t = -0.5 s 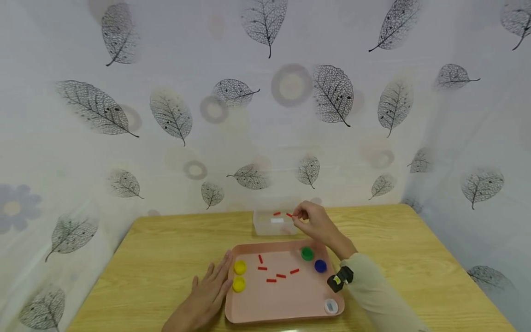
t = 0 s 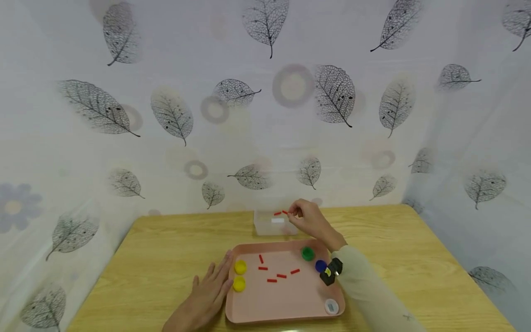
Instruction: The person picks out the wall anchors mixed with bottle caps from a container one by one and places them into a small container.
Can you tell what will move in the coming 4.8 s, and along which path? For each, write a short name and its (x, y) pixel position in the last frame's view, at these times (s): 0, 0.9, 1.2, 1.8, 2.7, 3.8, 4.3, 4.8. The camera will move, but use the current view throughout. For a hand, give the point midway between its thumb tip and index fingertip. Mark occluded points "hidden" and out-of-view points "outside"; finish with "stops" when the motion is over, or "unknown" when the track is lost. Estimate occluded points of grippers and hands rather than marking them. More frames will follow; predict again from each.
right hand: (289, 215) (285, 216) (286, 215) (290, 217) (297, 231) (297, 249) (294, 256) (294, 260)

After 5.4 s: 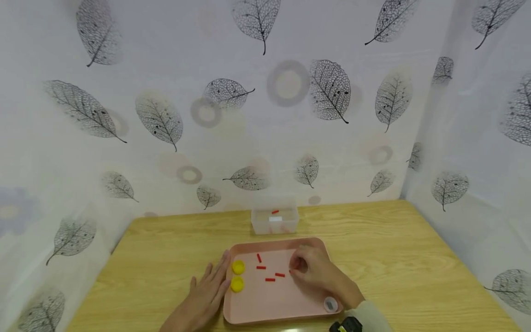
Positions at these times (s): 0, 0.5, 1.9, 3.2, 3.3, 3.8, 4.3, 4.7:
red wall anchor: (292, 270) (292, 271) (294, 260) (295, 238) (294, 234) (289, 219) (284, 208) (281, 207)
right hand: (292, 269) (291, 273) (295, 262) (296, 242) (295, 238) (289, 222) (284, 211) (281, 209)

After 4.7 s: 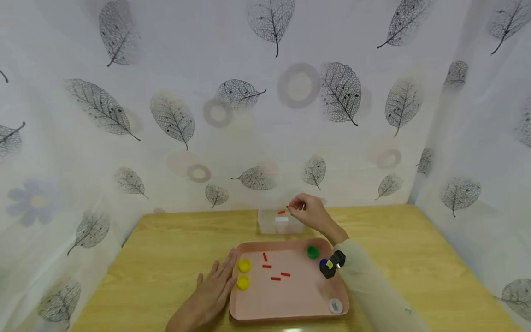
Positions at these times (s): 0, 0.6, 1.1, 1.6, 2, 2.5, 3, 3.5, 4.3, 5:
red wall anchor: (289, 207) (292, 208) (286, 224) stops
right hand: (289, 209) (290, 211) (293, 216) (301, 227) (303, 238) (300, 253) (297, 262) (295, 273) (294, 283) (293, 283)

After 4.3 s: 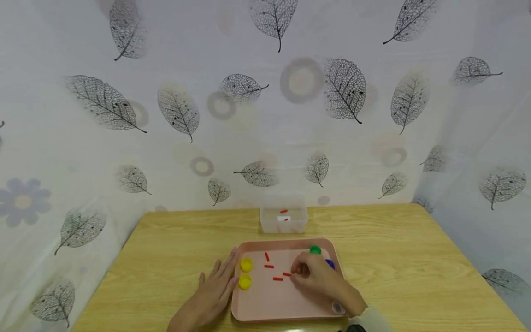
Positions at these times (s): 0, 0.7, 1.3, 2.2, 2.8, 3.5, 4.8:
red wall anchor: (288, 275) (287, 274) (289, 274) (288, 272) (287, 268) (289, 259) (297, 232)
right hand: (292, 277) (291, 277) (293, 277) (292, 275) (292, 271) (294, 261) (302, 238)

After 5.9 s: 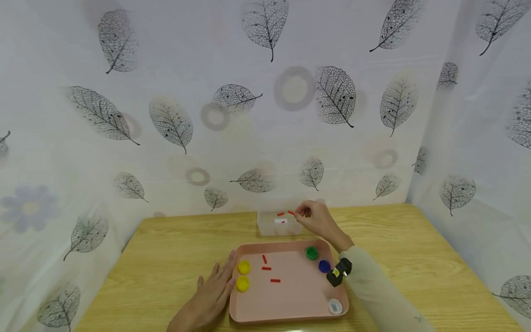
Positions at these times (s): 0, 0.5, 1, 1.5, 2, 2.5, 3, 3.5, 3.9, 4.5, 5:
right hand: (295, 216) (294, 215) (295, 216) (293, 222) (285, 236) (279, 257) (278, 268) (276, 274) (276, 278) (277, 282) (278, 284)

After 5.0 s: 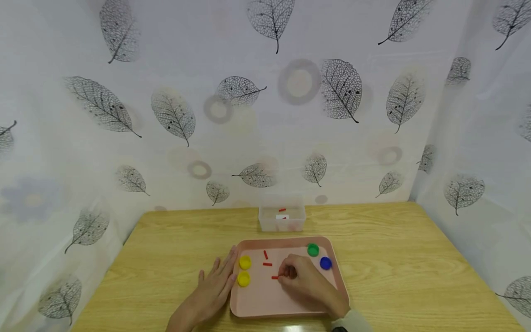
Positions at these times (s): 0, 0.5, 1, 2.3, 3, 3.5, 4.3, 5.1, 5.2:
red wall anchor: (275, 278) (279, 280) (278, 279) (279, 269) (290, 248) (292, 232) (292, 215) (292, 208) (292, 208)
right hand: (279, 279) (283, 282) (282, 282) (284, 272) (295, 251) (296, 236) (296, 218) (294, 212) (295, 212)

